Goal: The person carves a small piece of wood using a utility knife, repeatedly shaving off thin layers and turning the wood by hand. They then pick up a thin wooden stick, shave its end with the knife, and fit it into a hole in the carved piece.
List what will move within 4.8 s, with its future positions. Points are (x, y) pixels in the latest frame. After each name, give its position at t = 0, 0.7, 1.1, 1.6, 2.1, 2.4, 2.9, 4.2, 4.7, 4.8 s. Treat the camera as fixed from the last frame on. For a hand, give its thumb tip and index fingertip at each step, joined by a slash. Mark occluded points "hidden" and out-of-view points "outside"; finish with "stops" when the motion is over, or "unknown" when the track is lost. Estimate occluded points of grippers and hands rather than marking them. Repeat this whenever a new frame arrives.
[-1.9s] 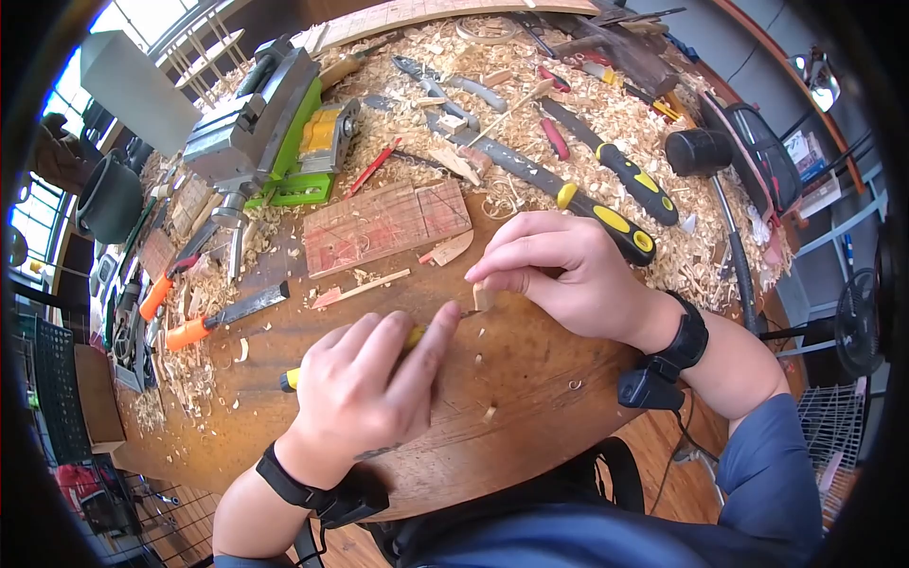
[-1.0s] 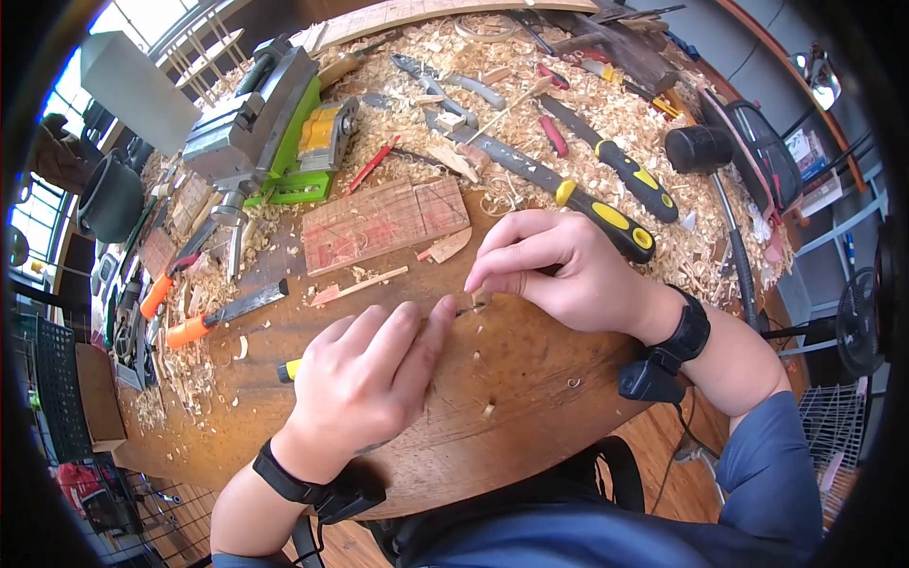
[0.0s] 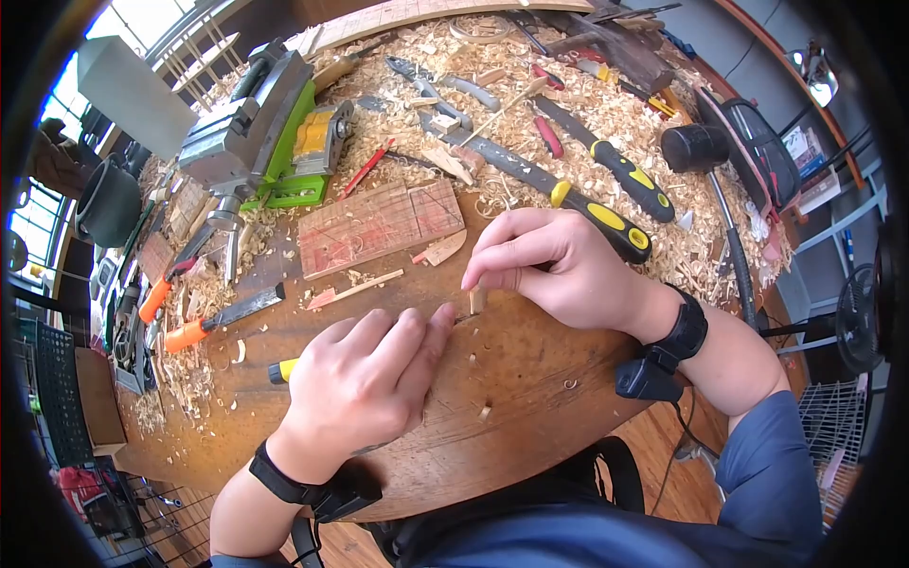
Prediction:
left hand: (419, 341)/(446, 309) (425, 333)/(446, 308) (415, 340)/(445, 300) (417, 344)/(451, 300) (424, 343)/(450, 302) (436, 333)/(449, 314) (411, 347)/(448, 293) (417, 360)/(456, 303) (434, 342)/(456, 308) (428, 338)/(453, 295)
right hand: (499, 272)/(467, 282) (493, 285)/(472, 292) (496, 277)/(465, 288) (479, 299)/(468, 294) (481, 296)/(473, 293) stops

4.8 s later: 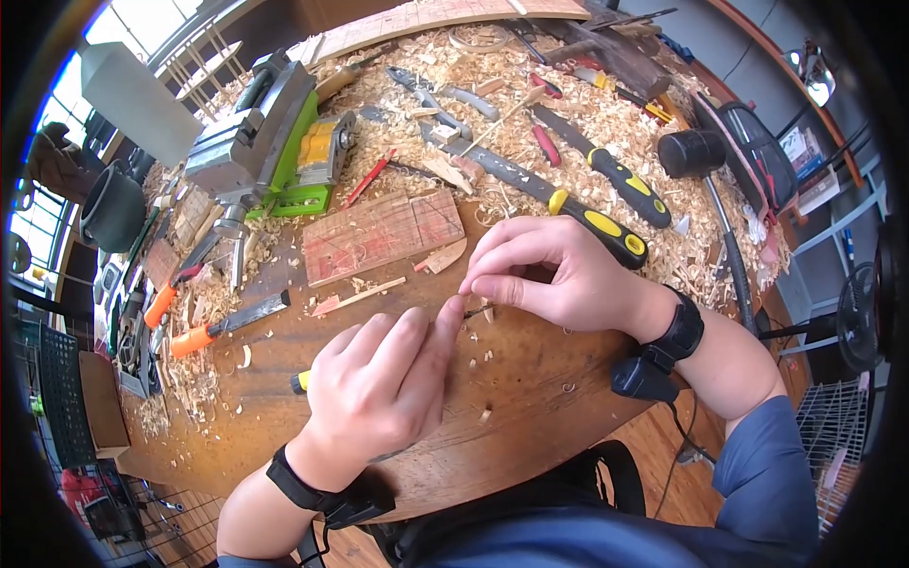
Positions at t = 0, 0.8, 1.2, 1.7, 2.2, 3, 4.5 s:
left hand: (430, 343)/(454, 301) (441, 351)/(465, 312) (429, 365)/(461, 315) (424, 348)/(449, 314) (433, 339)/(443, 326) (433, 336)/(446, 318) (411, 352)/(448, 308)

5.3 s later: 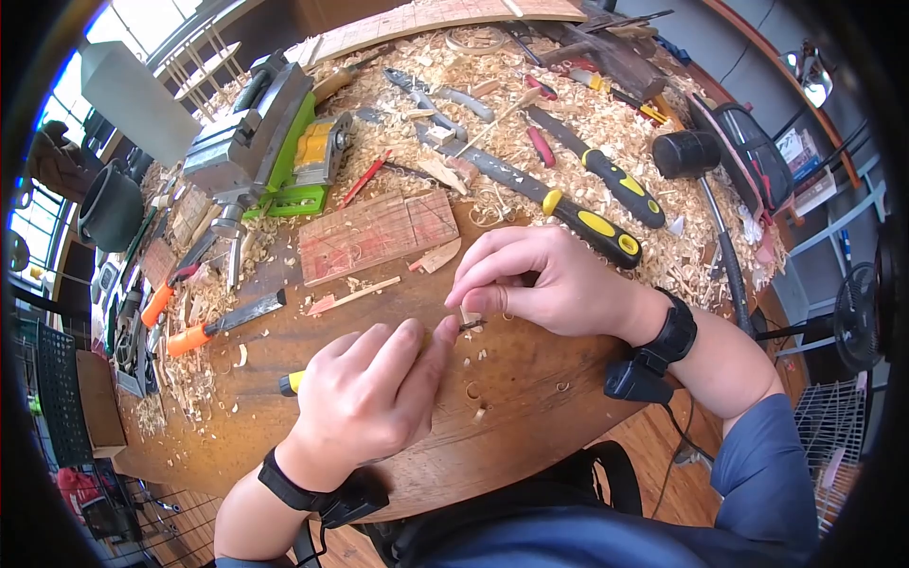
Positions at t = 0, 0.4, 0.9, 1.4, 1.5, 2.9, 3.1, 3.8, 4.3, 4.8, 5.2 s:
yellow utility knife: (381, 354) (380, 356) (381, 355) (377, 349) (377, 349) (359, 316) (368, 319) (381, 318) (381, 324) (382, 333) (377, 326)
left hand: (424, 349)/(442, 325) (428, 350)/(443, 332) (430, 350)/(445, 329) (414, 348)/(434, 320) (414, 349)/(436, 319) (386, 333)/(405, 300) (401, 333)/(416, 296) (416, 334)/(441, 293) (410, 343)/(443, 303) (417, 351)/(454, 313) (405, 342)/(435, 297)
right hand: (467, 310)/(454, 304) (467, 308)/(454, 302) (469, 308)/(453, 305) (468, 311)/(450, 303) (467, 314)/(449, 304) (474, 303)/(458, 295) (475, 300)/(460, 294) stops

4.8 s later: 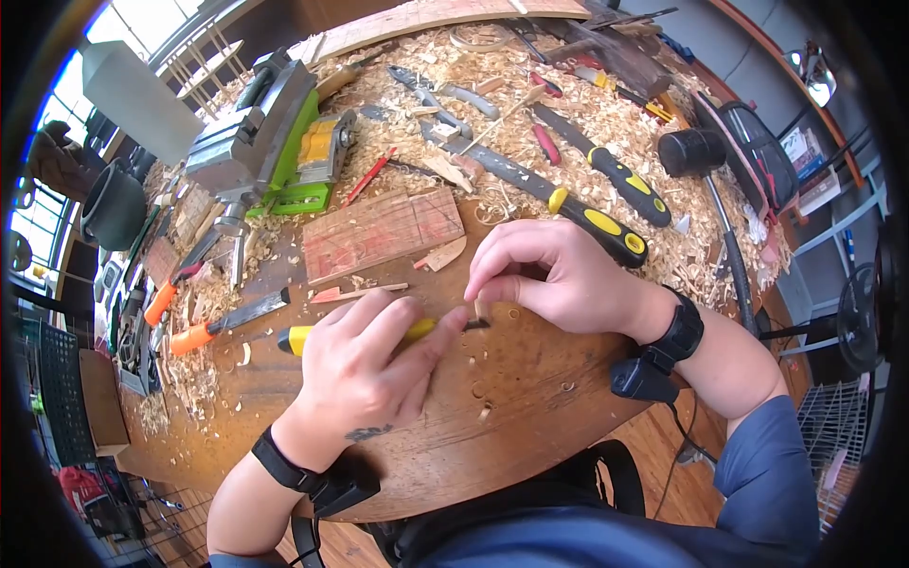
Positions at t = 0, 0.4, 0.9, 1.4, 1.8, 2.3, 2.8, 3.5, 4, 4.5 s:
left hand: (422, 350)/(459, 312) (409, 341)/(440, 296) (425, 345)/(462, 308) (414, 344)/(445, 299) (434, 336)/(454, 314) (417, 345)/(453, 299) (441, 341)/(459, 321) (425, 341)/(455, 302) (439, 340)/(460, 316) (424, 344)/(460, 296)

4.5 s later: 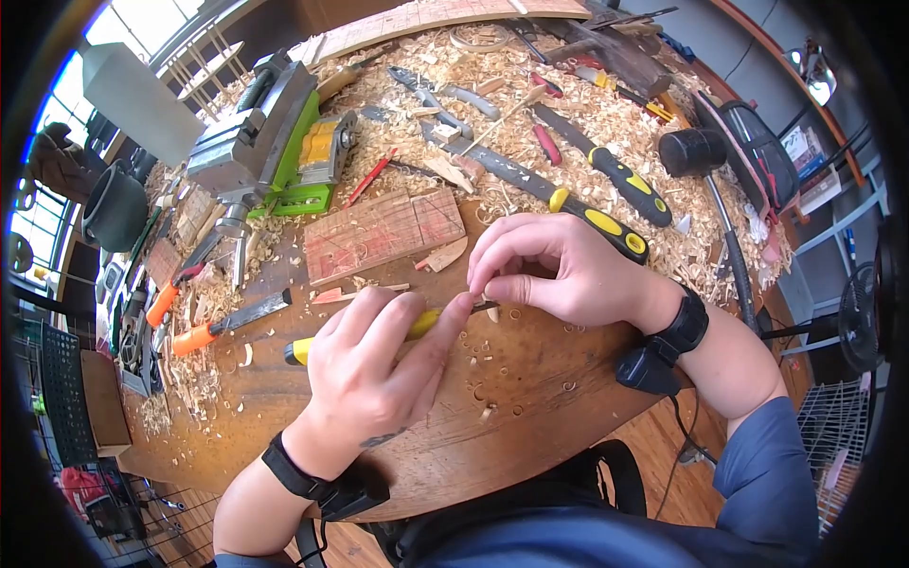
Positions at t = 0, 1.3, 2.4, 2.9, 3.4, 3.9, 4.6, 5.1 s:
yellow utility knife: (396, 329) (384, 336) (388, 340) (387, 337) (386, 342) (386, 337) (386, 344) (386, 350)
small carved wood piece: (491, 308) (480, 314) (480, 310) (479, 312) stops
left hand: (425, 345)/(461, 297) (422, 354)/(454, 303) (436, 342)/(456, 319) (425, 341)/(451, 311) (439, 342)/(456, 322) (414, 347)/(444, 303) (422, 351)/(448, 318) (429, 353)/(451, 328)
right hand: (490, 298)/(479, 292) (487, 303)/(463, 301) (490, 294)/(461, 299) stops

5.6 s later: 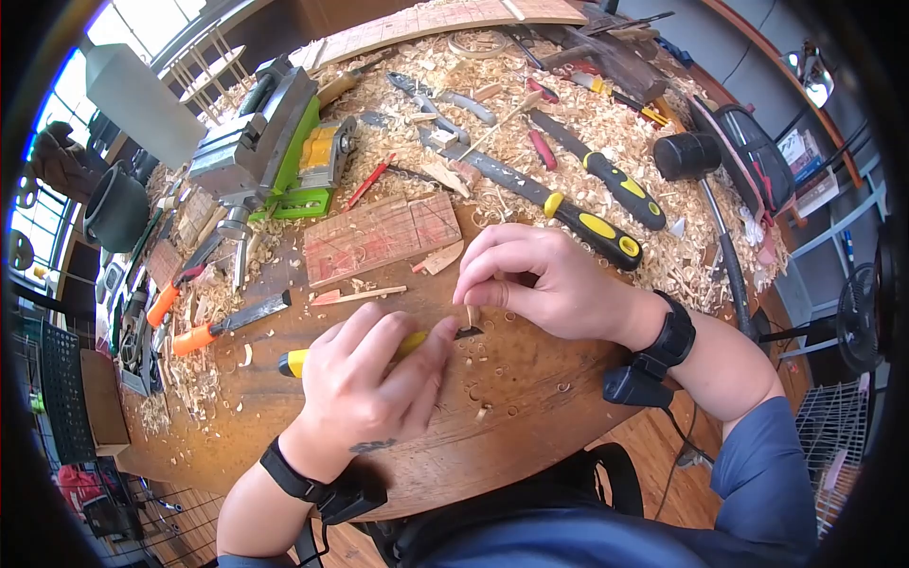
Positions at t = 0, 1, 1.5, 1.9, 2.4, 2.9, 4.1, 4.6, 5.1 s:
left hand: (427, 353)/(449, 326) (431, 342)/(450, 324) (407, 340)/(434, 295) (407, 343)/(434, 294) (424, 346)/(447, 310) (422, 348)/(446, 317) (431, 346)/(452, 321) (409, 336)/(435, 289) (422, 341)/(448, 299)

